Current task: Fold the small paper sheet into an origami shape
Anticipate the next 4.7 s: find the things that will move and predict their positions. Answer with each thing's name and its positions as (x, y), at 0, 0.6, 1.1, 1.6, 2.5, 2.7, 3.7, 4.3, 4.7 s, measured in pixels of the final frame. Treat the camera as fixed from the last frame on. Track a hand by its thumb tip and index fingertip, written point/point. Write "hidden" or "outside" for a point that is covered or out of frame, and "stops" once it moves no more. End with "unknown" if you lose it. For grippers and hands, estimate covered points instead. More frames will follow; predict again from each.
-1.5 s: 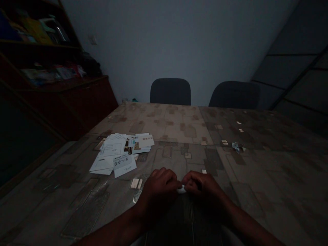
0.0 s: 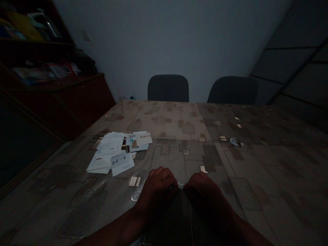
left hand: (174, 185)/(174, 190) (174, 185)/(175, 187) (167, 185)/(172, 187) (171, 189)/(174, 192) (169, 189)/(171, 194) (170, 190)/(171, 194) (174, 189)/(175, 191) (166, 190)/(164, 199) (170, 189)/(168, 195)
right hand: (189, 190)/(189, 199) (188, 186)/(187, 190) (188, 185)/(186, 188) (187, 188)/(186, 191) (187, 189)/(185, 197) (186, 189)/(184, 197) (187, 189)/(185, 194) stops

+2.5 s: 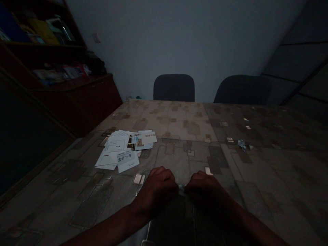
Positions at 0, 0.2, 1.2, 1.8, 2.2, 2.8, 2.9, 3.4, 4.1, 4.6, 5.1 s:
small folded white paper: (181, 189) (182, 189) hidden (179, 187) (179, 188) (180, 188) (180, 187) (182, 188) (183, 183) stops
left hand: (173, 188)/(174, 194) (174, 190)/(174, 194) (177, 189)/(178, 191) (170, 189)/(168, 198) (173, 189)/(172, 194) (175, 186)/(177, 187) (174, 187)/(176, 186) (173, 186)/(175, 191) (181, 184)/(181, 185) (181, 184)/(177, 188) (180, 185)/(179, 185)
right hand: (191, 190)/(188, 198) (190, 190)/(187, 198) (191, 190)/(189, 195) (190, 190)/(187, 194) (189, 190)/(188, 194) (187, 190)/(185, 194) (188, 191)/(185, 194) (190, 191)/(187, 196) (188, 183)/(191, 191) (186, 183)/(189, 192) (184, 186)/(190, 189)

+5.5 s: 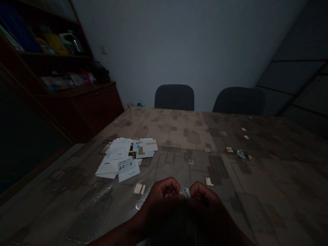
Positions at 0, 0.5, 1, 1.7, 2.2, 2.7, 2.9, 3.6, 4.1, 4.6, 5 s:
small folded white paper: (185, 193) (185, 193) (187, 190) (184, 194) (186, 192) (184, 196) (185, 196) (179, 191) (178, 195) (180, 197) (182, 197)
left hand: (186, 195)/(178, 198) (183, 192)/(177, 199) (185, 194)/(183, 195) (179, 196)/(183, 196) (183, 192)/(180, 198) (184, 193)/(179, 198) (185, 193)/(179, 196) (179, 185)/(180, 190) (177, 189)/(179, 194) (173, 198)/(172, 202) (171, 196)/(172, 201)
right hand: (187, 198)/(194, 204) (187, 195)/(194, 204) (190, 192)/(195, 200) (185, 197)/(188, 207) (187, 194)/(193, 206) (192, 186)/(188, 187) (189, 191)/(193, 196) (186, 191)/(185, 190) (189, 189)/(188, 200) (188, 195)/(190, 203) (191, 198)/(190, 202)

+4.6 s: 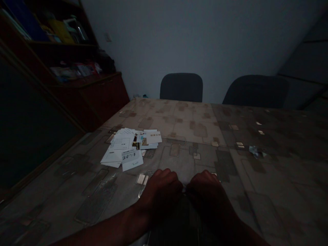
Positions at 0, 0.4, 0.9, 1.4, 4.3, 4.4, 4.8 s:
left hand: (177, 190)/(175, 193) (175, 187)/(175, 193) (175, 188)/(178, 190) (174, 186)/(178, 185) (133, 161)/(135, 143) (133, 158)/(135, 142) (134, 160)/(139, 152)
right hand: (192, 188)/(194, 197) (195, 191)/(194, 196) (194, 189)/(193, 192) (193, 187)/(188, 190) (184, 181)/(178, 182) (180, 181)/(173, 182) (178, 180)/(170, 181)

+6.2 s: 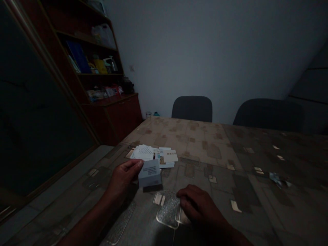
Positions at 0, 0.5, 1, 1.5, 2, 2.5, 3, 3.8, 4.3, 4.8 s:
white paper sheet with black drawings: hidden hidden (207, 227) (205, 222) (200, 221) (163, 174) (151, 170) stops
white paper sheet with printed text: (150, 174) (182, 196) (192, 202) (204, 209) (218, 218) (199, 228) (200, 215) (203, 224) (207, 220) (204, 220)
left hand: (145, 162)/(145, 165) (170, 180)/(175, 186) (189, 228)/(198, 225) (194, 239)/(199, 225) (194, 230)/(197, 208) (154, 173)/(160, 172) (196, 239)/(195, 237) (195, 229)/(187, 241) (200, 224)/(196, 232) outside
right hand: (183, 202)/(177, 199) (192, 189)/(192, 196) (219, 236)/outside (220, 233)/(223, 244) (226, 215)/(230, 224) (213, 235)/(204, 216) (214, 234)/(203, 224) (213, 236)/outside (219, 232)/(223, 241) (216, 223)/(217, 231)

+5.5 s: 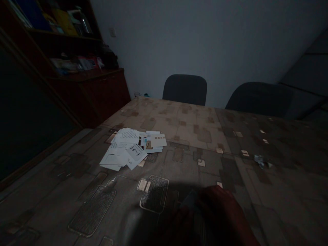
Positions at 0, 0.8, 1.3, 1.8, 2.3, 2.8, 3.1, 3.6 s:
right hand: (199, 196)/(200, 201) (200, 199)/(201, 201) (206, 195)/(205, 201) (206, 219)/(206, 224) (219, 208)/(214, 208) (211, 212)/(210, 219) (214, 215)/(212, 212) (214, 217)/(211, 220)

